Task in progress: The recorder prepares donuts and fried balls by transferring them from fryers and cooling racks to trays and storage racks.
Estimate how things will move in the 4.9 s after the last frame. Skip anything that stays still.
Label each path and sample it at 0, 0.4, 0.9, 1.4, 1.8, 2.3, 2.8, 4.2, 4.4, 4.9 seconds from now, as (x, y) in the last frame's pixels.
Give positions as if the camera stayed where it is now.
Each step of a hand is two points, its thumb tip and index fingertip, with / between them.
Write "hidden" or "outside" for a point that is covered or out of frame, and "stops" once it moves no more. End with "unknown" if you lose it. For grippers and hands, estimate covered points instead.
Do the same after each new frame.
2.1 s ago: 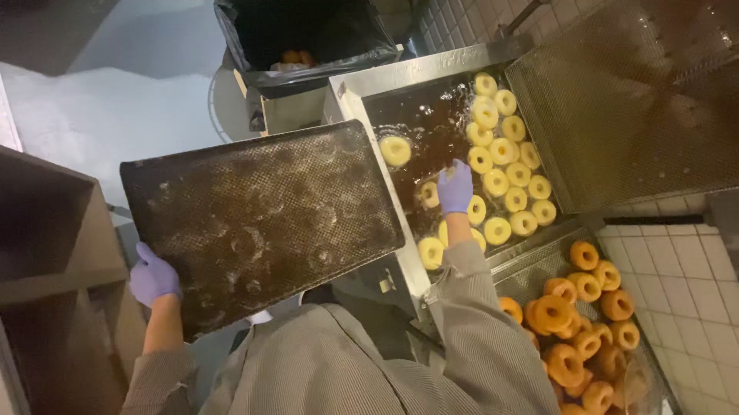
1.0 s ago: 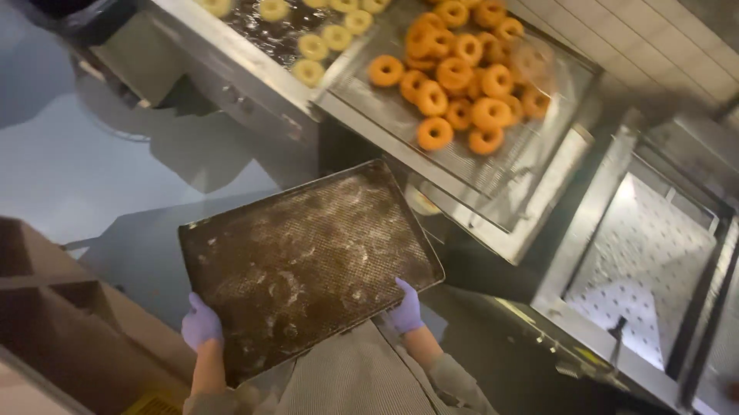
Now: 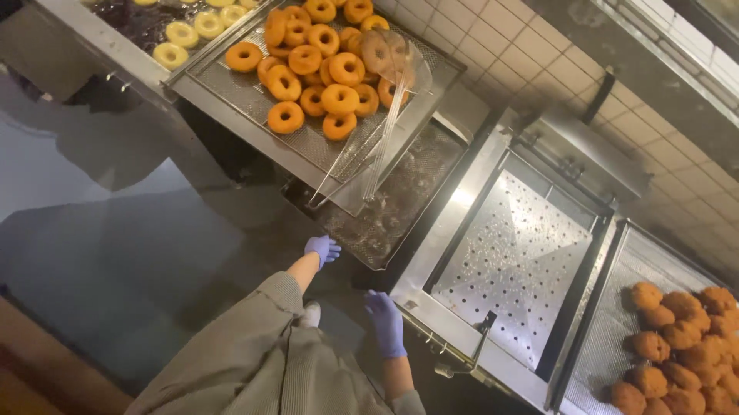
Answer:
metal tongs: (341, 171) (341, 171) (286, 162) (221, 63) outside (281, 8) (260, 24) (283, 10) (286, 22) outside
left hand: (330, 236)/(337, 243) (217, 213)/(236, 216) (66, 168)/(94, 166) outside/(4, 24) outside outside outside outside outside outside
right hand: (382, 301)/(375, 292) (322, 209)/(311, 202) (253, 194)/(256, 193) (174, 92)/(186, 92) outside/(285, 5) (273, 12)/(282, 31) (249, 29)/(266, 42) (270, 9)/(284, 23) (284, 23)/(298, 26) (272, 5)/(288, 5)

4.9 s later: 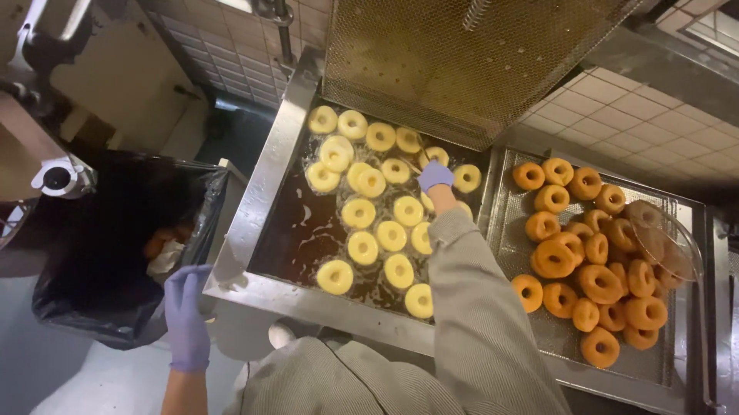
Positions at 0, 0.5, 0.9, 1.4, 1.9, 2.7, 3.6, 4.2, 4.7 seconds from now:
metal tongs: (418, 158) (390, 160) (392, 132) (379, 139) (401, 152) (359, 149) (341, 195) (363, 200) (392, 186)
left hand: (191, 279)/(204, 272) (171, 293)/(161, 279) (156, 312)/(151, 312) (144, 335)/(140, 333) (139, 338)/(137, 335) (143, 344)/(146, 331) (187, 304)/(191, 287) (177, 304)/(183, 286) (161, 314)/(166, 295)
right hand: (422, 175)/(435, 165) (403, 169)/(411, 159) (395, 151)/(414, 150) (383, 148)/(388, 144) (408, 171)/(424, 177) (367, 161)/(382, 147) (353, 216)/(364, 202) (376, 206)/(383, 202) (398, 205)/(412, 191)

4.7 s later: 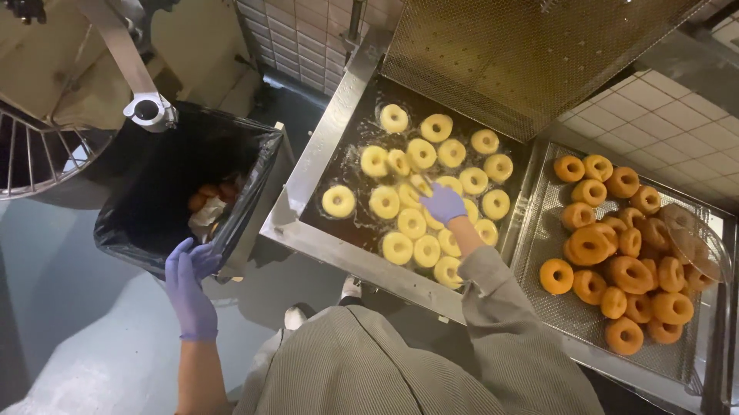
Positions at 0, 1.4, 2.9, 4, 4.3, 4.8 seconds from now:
metal tongs: (416, 179) (440, 205) (367, 200) (392, 273) (391, 257) (413, 246)
left hand: (185, 256)/(191, 240) (226, 228)/(236, 215) (216, 235)/(231, 224) (224, 227)/(243, 219) (229, 229)/(248, 219) (221, 230)/(238, 221)
right hand: (420, 198)/(434, 187) (450, 227)/(466, 223) (371, 222)/(383, 201) (390, 289)/(409, 287) (390, 284)/(405, 281) (413, 271)/(431, 264)

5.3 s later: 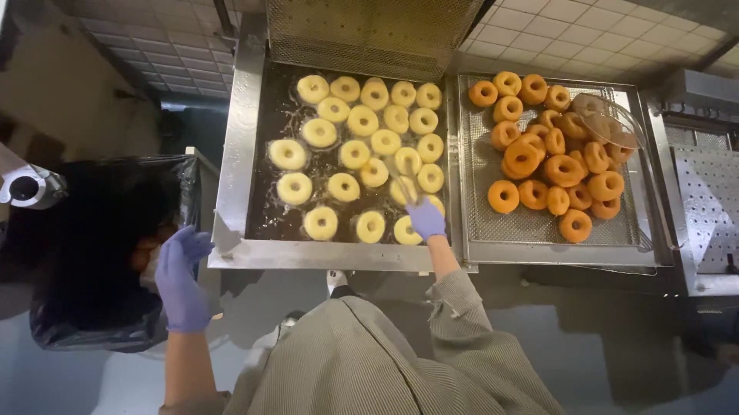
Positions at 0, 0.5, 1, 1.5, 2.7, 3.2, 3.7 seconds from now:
metal tongs: (404, 182) (434, 195) (435, 209) (429, 221) (422, 218) (337, 230) (395, 224)
left hand: (175, 243)/(191, 230) (170, 240)/(186, 227) (182, 233)/(198, 221) (197, 232)/(213, 221) (214, 271)/(230, 257) (230, 267)/(243, 251) (286, 141)/(292, 123)
right hand: (408, 228)/(403, 203) (426, 212)/(443, 209) (435, 232)/(452, 226) (428, 244)/(435, 240) (427, 239)/(435, 226) (343, 226)/(346, 219) (394, 252)/(405, 235)

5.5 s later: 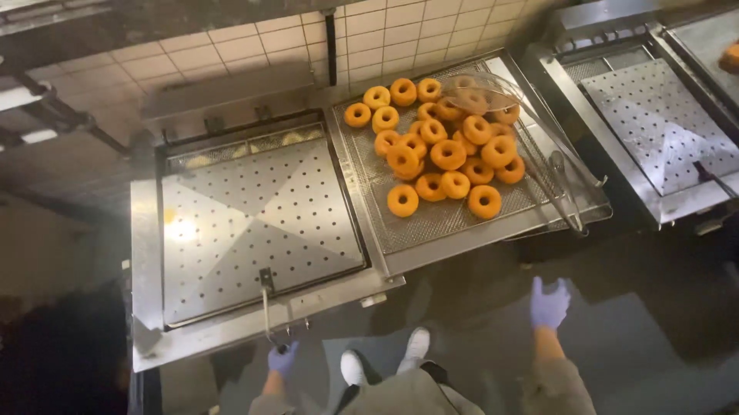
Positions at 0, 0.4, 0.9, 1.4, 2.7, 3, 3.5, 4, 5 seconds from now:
white parchment paper sheet: hidden hidden hidden hidden hidden hidden hidden outside (483, 384)
left hand: (299, 335)/(291, 343) (288, 328)/(283, 340) (386, 301)/(386, 306) (456, 239)/(459, 240) outside outside outside outside (398, 340)/(395, 344)
right hand: (536, 277)/(564, 281) (516, 347)/(536, 345) (552, 337)/(556, 332) (543, 275)/(539, 267) (512, 386)/(498, 386) outside outside outside (489, 274)/(489, 275)

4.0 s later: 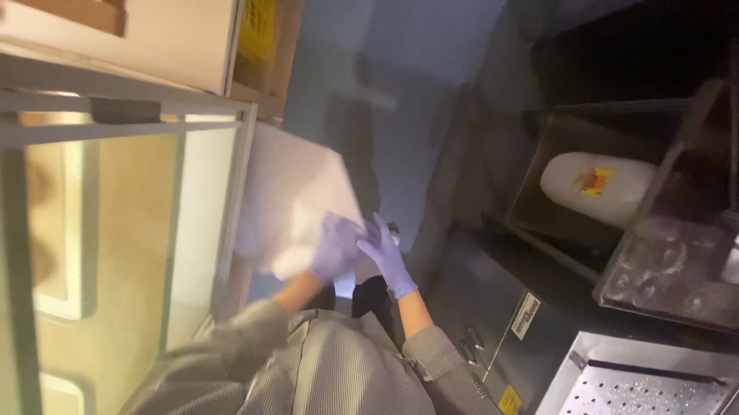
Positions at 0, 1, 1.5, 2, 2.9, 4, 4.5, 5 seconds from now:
dark perforated baking tray: (676, 248) (676, 248) (676, 248) (676, 248) (679, 343) (454, 270) (505, 171) (505, 162)
white parchment paper sheet: (294, 202) (501, 329) (560, 320) (605, 329) (662, 311) (471, 204) (545, 150) (566, 153)
left hand: (354, 243)/(354, 234) (559, 246)/(548, 242) (550, 282)/(520, 271) (566, 252)/(547, 242) (603, 288)/(581, 269) (372, 213)/(347, 200) (445, 126)/(424, 138) (458, 133)/(438, 144)
right hand: (367, 238)/(373, 219) (619, 367)/(609, 365) (642, 333)/(637, 335) (727, 338)/(720, 336) outside (612, 255)/(612, 254) (691, 193)/(693, 194) (637, 198)/(665, 181)

